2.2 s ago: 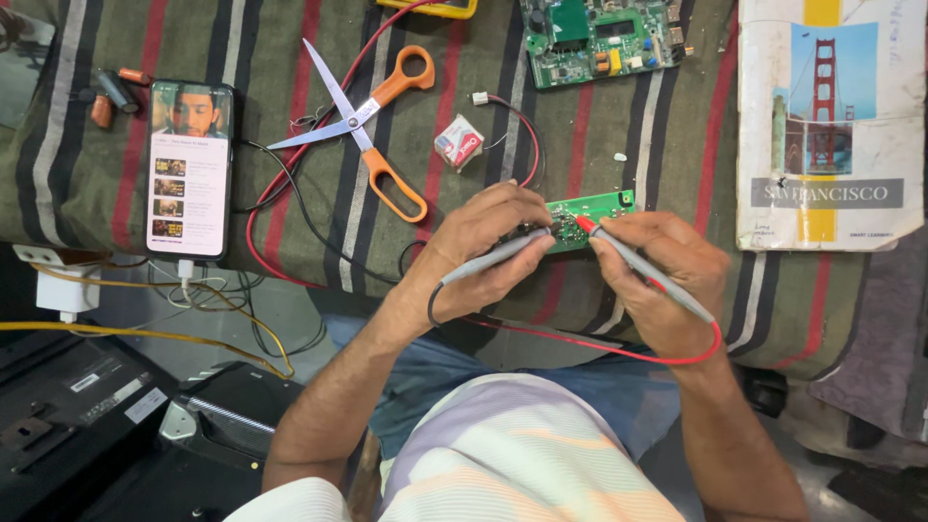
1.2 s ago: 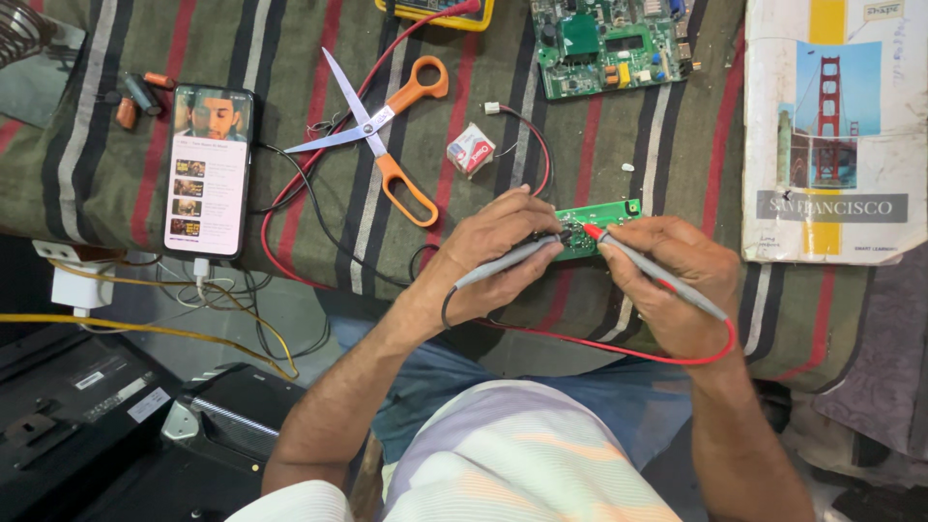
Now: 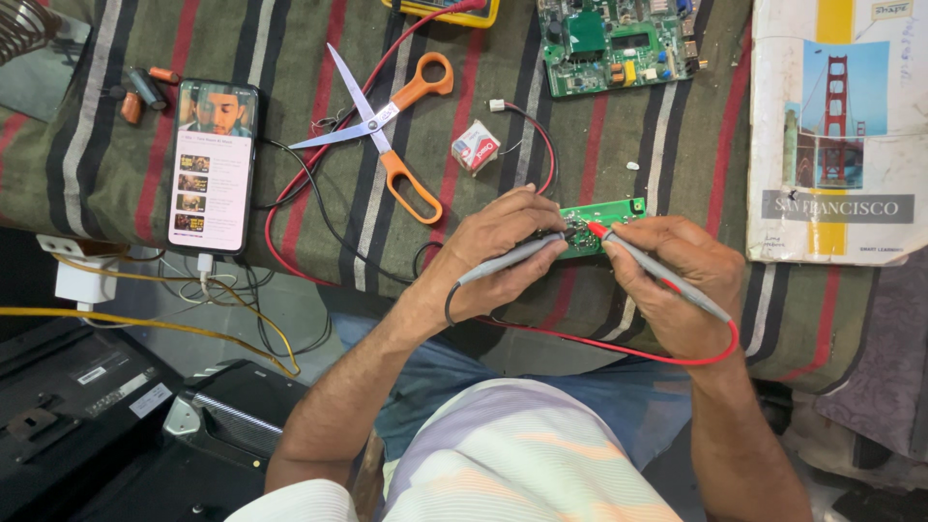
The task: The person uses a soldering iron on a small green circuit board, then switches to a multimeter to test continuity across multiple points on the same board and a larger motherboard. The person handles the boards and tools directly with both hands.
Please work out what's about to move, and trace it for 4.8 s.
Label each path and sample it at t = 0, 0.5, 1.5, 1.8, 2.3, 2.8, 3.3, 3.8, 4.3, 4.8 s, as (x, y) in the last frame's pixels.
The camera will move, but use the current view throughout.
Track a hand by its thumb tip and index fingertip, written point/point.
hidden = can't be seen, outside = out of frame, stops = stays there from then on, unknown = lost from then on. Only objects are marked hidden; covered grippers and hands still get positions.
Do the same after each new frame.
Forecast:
small green circuit board: (587, 229) (589, 230) (589, 227) (589, 227) (590, 230) (586, 237) (600, 227) (598, 250) (572, 264) (566, 259)
grey multimeter probe with red tip and lead: (661, 274) (664, 277) (666, 272) (666, 272) (752, 258) (684, 247) (678, 255) (683, 306) (626, 333) (605, 351)
grey multimeter probe with black lead: (510, 260) (509, 260) (512, 258) (511, 258) (502, 264) (461, 244) (478, 243) (477, 256) (466, 269) (457, 264)
left hand: (559, 255)/(562, 229) (559, 255)/(561, 229) (560, 253)/(563, 227) (559, 254)/(563, 228) (556, 250)/(553, 221) (512, 218)/(504, 185) (518, 217)/(519, 186) (523, 227)/(526, 195) (504, 235)/(507, 204) (498, 231)/(499, 200)
right hand: (610, 248)/(619, 227) (613, 249)/(619, 227) (615, 247)/(621, 225) (614, 246)/(621, 227) (705, 203)/(700, 174) (635, 271)/(646, 195) (639, 264)/(661, 222) (649, 291)/(670, 271) (600, 326)/(614, 298) (596, 337)/(594, 323)

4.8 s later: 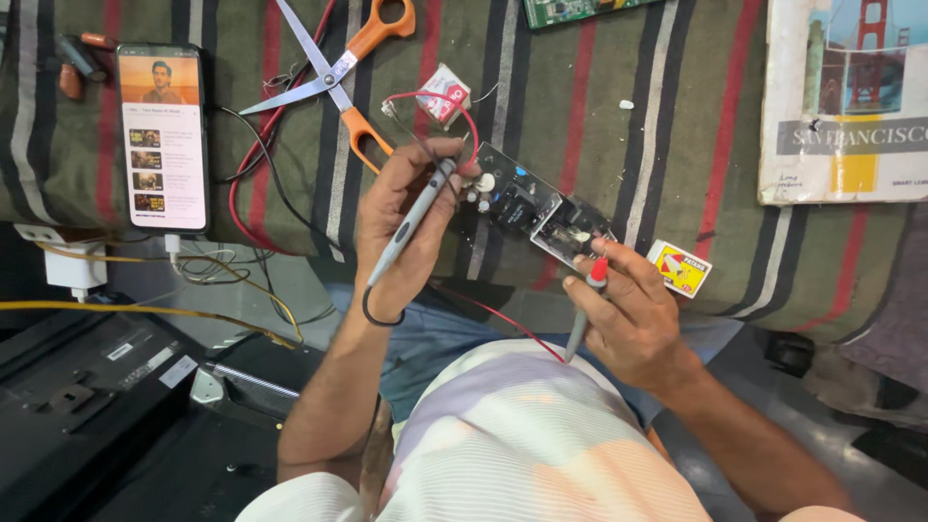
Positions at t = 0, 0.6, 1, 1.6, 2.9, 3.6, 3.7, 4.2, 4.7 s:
small green circuit board: (536, 210) (541, 212) (531, 211) (533, 219) (534, 181) (522, 178) (526, 177) (533, 180) (539, 182)
grey multimeter probe with red tip and lead: (584, 309) (584, 318) (572, 318) (579, 291) (641, 188) (668, 199) (643, 245) (586, 263) (585, 268)
grey multimeter probe with black lead: (412, 222) (411, 222) (407, 216) (428, 192) (444, 237) (441, 235) (446, 233) (458, 236) (463, 241)
left hand: (456, 182)/(453, 146) (456, 181)/(454, 153) (453, 176)/(452, 146) (470, 154)/(472, 122) (492, 216)/(488, 179) (488, 214)/(484, 179) (492, 212)/(488, 176) (503, 209)/(499, 175) (510, 215)/(507, 182)
right hand: (577, 294)/(570, 279) (574, 301)/(568, 283) (570, 309)/(556, 289) (571, 290)/(568, 264) (600, 164)/(592, 146) (629, 169)/(635, 116) (611, 202)/(610, 158) (564, 221)/(573, 211) (564, 222)/(570, 211)

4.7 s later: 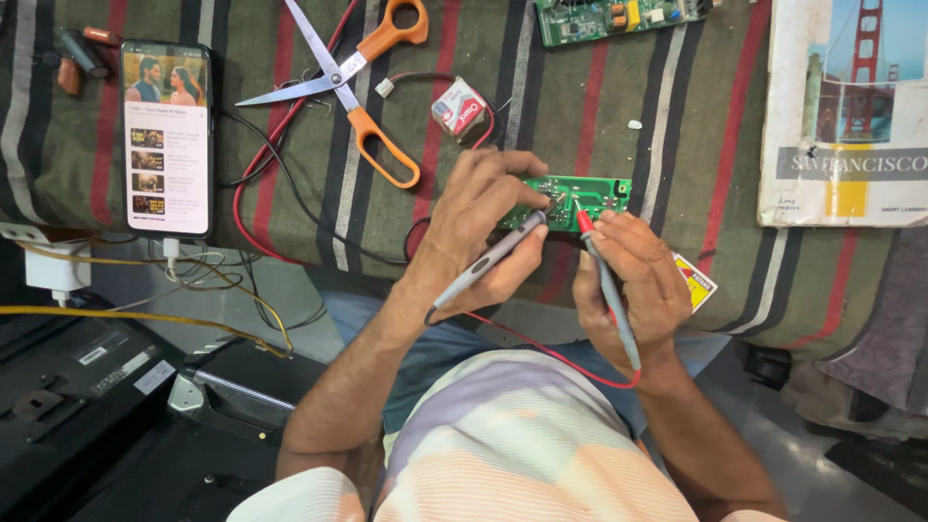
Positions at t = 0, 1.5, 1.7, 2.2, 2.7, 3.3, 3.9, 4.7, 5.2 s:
small green circuit board: (568, 203) (573, 199) (574, 200) (578, 200) (580, 198) (590, 204) (591, 204) (584, 205) (583, 216)
grey multimeter probe with red tip and lead: (609, 290) (604, 284) (607, 284) (606, 285) (606, 284) (608, 288) (614, 288) (611, 287) (675, 281)
grey multimeter probe with black lead: (489, 260) (490, 256) (494, 253) (494, 247) (505, 246) (503, 232) (500, 218) (497, 219) (494, 225)
left hand: (537, 235)/(536, 202) (536, 231)/(538, 195) (542, 226)/(543, 193) (544, 224)/(548, 188) (555, 227)/(562, 193) (561, 220)/(561, 193) (561, 212)/(560, 196) (558, 212)/(553, 196) (553, 207)/(551, 183)
right hand: (588, 243)/(596, 233) (579, 242)/(590, 228) (582, 243)/(595, 229) (574, 246)/(587, 230) (577, 245)/(590, 229) (580, 247)/(593, 233) (586, 249)/(597, 237) (584, 245)/(593, 236) (641, 235)/(657, 205)

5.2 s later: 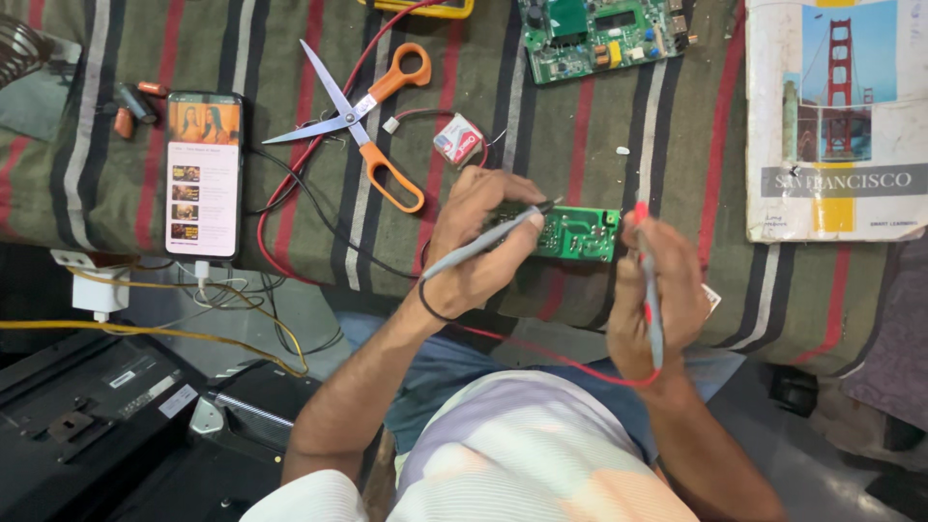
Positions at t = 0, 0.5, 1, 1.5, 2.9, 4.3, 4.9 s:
small green circuit board: (563, 232) (544, 249) (552, 244) (545, 252) (532, 215) stops
grey multimeter probe with red tip and lead: (651, 290) (625, 275) (619, 298) (600, 323) (613, 245) (602, 275) (604, 275)
grey multimeter probe with black lead: (483, 242) (469, 270) (470, 290) (466, 299) (471, 250) (461, 251) (462, 250)
left hand: (536, 225)/(533, 203) (507, 239)/(499, 214) (512, 253)/(503, 226) (509, 268)/(501, 238) (510, 216)/(504, 190) (506, 229)/(505, 213) (507, 231)/(506, 215)
right hand: (619, 249)/(631, 221) (590, 261)/(599, 221) (589, 266)/(600, 261) (575, 294)/(576, 285) (586, 215)/(589, 190) (556, 243)/(567, 229) (554, 241)/(565, 229)

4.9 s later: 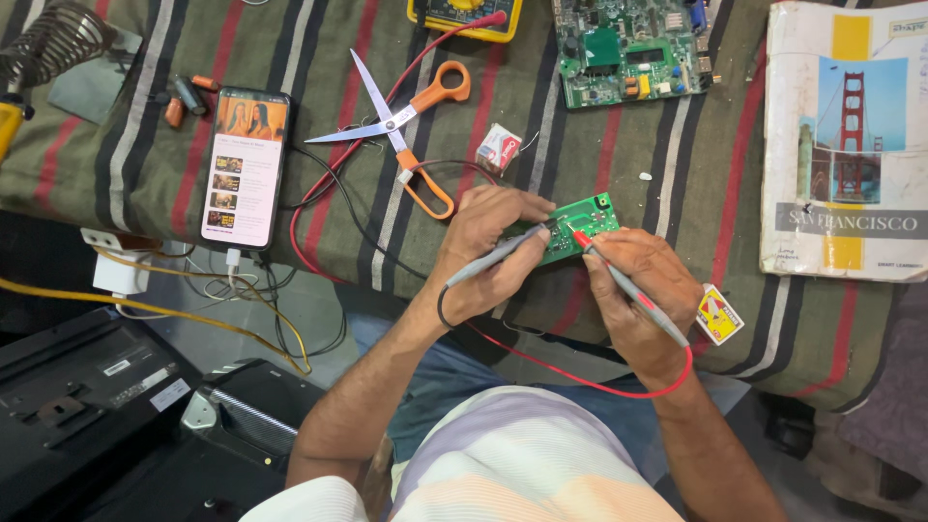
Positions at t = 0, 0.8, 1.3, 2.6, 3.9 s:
small green circuit board: (566, 231) (573, 230) (566, 243) (589, 248) (591, 205)
grey multimeter probe with red tip and lead: (632, 290) (637, 286) (627, 295) (683, 267) (684, 209)
grey multimeter probe with black lead: (496, 257) (495, 254) (489, 262) (526, 233) (526, 189)
left hand: (542, 241)/(541, 226) (548, 238)/(545, 224) (538, 250)/(535, 239) (575, 236)/(572, 226) (576, 192)/(577, 182)
right hand: (584, 254)/(597, 244) (594, 250)/(601, 241) (585, 259)/(594, 250) (629, 257)/(625, 236) (631, 204)/(628, 192)

